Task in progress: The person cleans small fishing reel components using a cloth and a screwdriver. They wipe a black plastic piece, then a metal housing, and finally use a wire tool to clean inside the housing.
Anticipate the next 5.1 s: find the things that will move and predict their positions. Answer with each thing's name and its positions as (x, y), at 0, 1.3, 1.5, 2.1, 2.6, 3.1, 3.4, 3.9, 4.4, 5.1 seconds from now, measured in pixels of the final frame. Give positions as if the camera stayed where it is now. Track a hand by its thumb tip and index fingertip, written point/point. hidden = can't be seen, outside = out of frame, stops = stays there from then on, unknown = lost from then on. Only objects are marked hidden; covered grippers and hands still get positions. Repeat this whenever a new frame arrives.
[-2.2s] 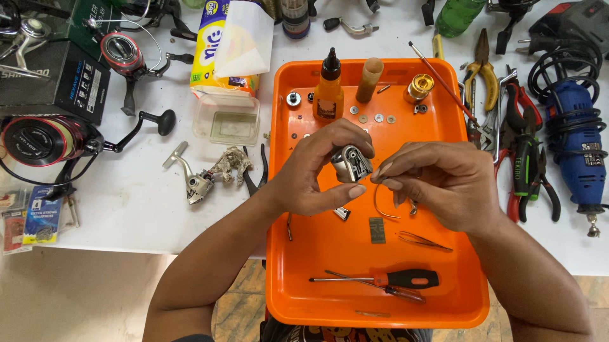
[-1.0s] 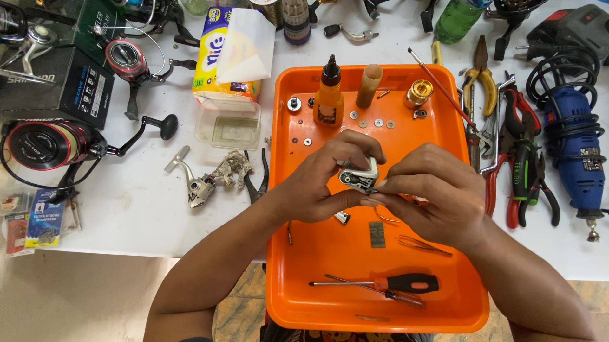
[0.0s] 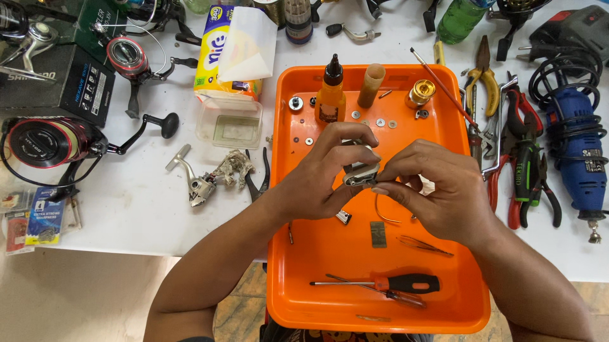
silver metal reel rotor housing: (361, 171) (359, 170) (358, 169) (355, 171) (358, 175) (359, 175) (357, 175) (354, 187) (354, 181) (349, 163)
left hand: (367, 178)/(373, 159) (366, 182)/(373, 159) (366, 182)/(375, 159) (362, 183)/(373, 165) (362, 191)/(375, 166) (367, 194)/(378, 165) (360, 196)/(367, 159) (351, 208)/(373, 167) (357, 203)/(369, 159) (356, 167)/(370, 157)
right hand: (373, 188)/(386, 182) (375, 184)/(380, 179) (375, 186)/(380, 182) (374, 189)/(383, 183) (374, 189)/(381, 184) (376, 190)/(382, 183) (376, 187)/(387, 187) (370, 199)/(379, 193) (378, 189)/(390, 184) (370, 170)/(351, 183)

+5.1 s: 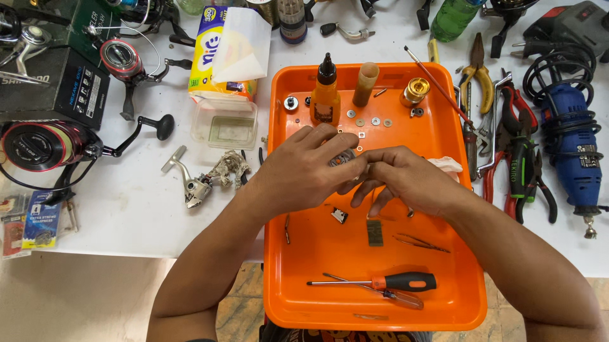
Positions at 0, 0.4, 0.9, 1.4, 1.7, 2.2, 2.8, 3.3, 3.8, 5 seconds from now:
silver metal reel rotor housing: (344, 162) (346, 166) (351, 174) (353, 185) (352, 188) (352, 188) (352, 186) (352, 188) (353, 189) (348, 182)
metal tweezers: (422, 242) (422, 242) (413, 238) (395, 206) (382, 198) (384, 197) (380, 197) (379, 200) (379, 200) (397, 198)
left hand: (351, 166)/(365, 156) (358, 176)/(361, 158) (358, 196)/(365, 169) (356, 210)/(370, 181) (355, 214)/(368, 181) (355, 214)/(370, 182) (352, 205)/(369, 182) (349, 205)/(370, 183) (349, 207)/(370, 185) (357, 203)/(364, 180)
right hand: (365, 169)/(347, 182) (366, 164)/(356, 170) (407, 242)/(432, 238) (389, 212)/(398, 202) (386, 208)/(391, 194) (387, 212)/(390, 193) (393, 211)/(393, 197) (390, 211)/(396, 201) (386, 212)/(392, 198) (390, 207)/(400, 197)

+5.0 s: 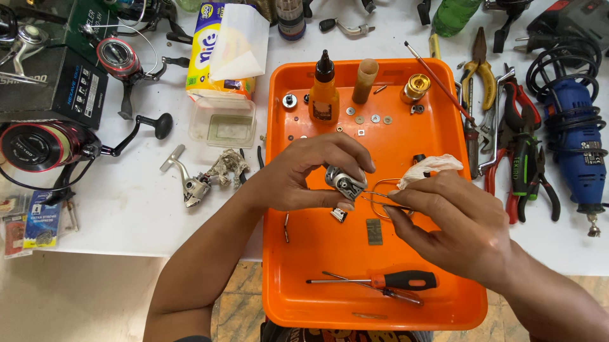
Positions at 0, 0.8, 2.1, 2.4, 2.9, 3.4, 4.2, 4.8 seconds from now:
silver metal reel rotor housing: (344, 181) (346, 176) (348, 172) (346, 175) (339, 176) (334, 173) (335, 163) (342, 173)
metal tweezers: (391, 200) (382, 196) (379, 194) (378, 195) (379, 193) (393, 208) (401, 228) (401, 228)
left hand: (353, 203)/(360, 180) (356, 194)/(358, 170) (360, 190)/(362, 161) (361, 194)/(363, 165) (361, 188)/(365, 174) (358, 181)/(364, 174) (365, 175)/(370, 172) (362, 198)/(369, 160)
right hand: (388, 206)/(397, 197) (380, 201)/(390, 197) (382, 209)/(392, 201) (379, 212)/(386, 201) (380, 208)/(388, 197) (392, 209)/(395, 202) (380, 182)/(375, 180) (370, 183)/(375, 186)

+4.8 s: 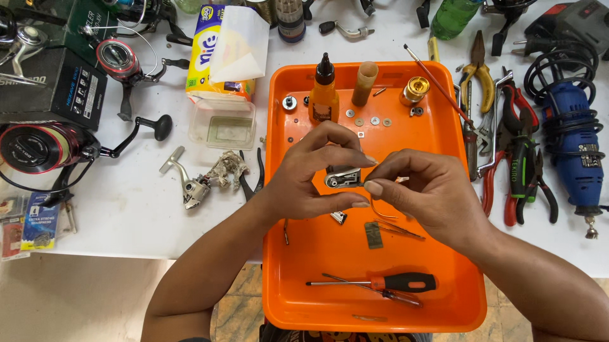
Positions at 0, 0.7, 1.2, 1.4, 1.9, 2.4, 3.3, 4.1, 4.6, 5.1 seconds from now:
silver metal reel rotor housing: (343, 176) (343, 174) (335, 183) (339, 184) (341, 188) (345, 188) (344, 192) (342, 191) (341, 192) (345, 180)
left hand: (362, 201)/(369, 163) (349, 192)/(360, 158) (334, 203)/(351, 166) (337, 205)/(354, 168) (340, 206)/(355, 187) (343, 206)/(363, 181) (347, 216)/(370, 184) (342, 213)/(366, 184) (339, 214)/(366, 187) (348, 201)/(366, 172)
right hand: (370, 185)/(375, 188) (363, 187)/(372, 188) (383, 192)/(385, 187) (380, 194)/(383, 190) (386, 194)/(390, 189) (384, 187)/(384, 183) (390, 172)/(379, 175) (377, 183)/(371, 179) (379, 185)/(375, 182) (383, 180)/(380, 182)

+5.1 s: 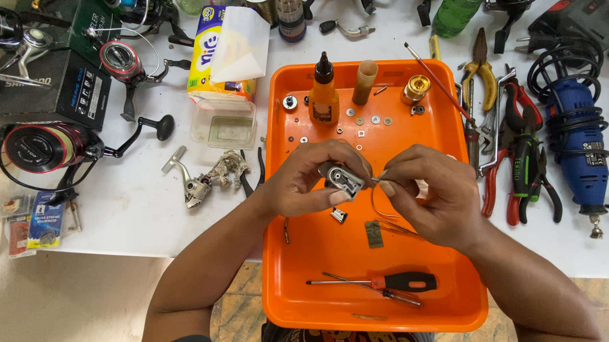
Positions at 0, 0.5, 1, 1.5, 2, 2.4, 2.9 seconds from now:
silver metal reel rotor housing: (344, 179) (354, 174) (354, 177) (356, 185) stops
left hand: (347, 199)/(365, 170) (361, 188)/(371, 160) (358, 192)/(371, 165) (355, 202)/(373, 176) stops
right hand: (382, 179)/(379, 181) (375, 185)/(376, 184) (374, 185)/(379, 180) (374, 198)/(383, 181) (375, 195)/(379, 180) (373, 195)/(376, 179) (373, 200)/(380, 180)

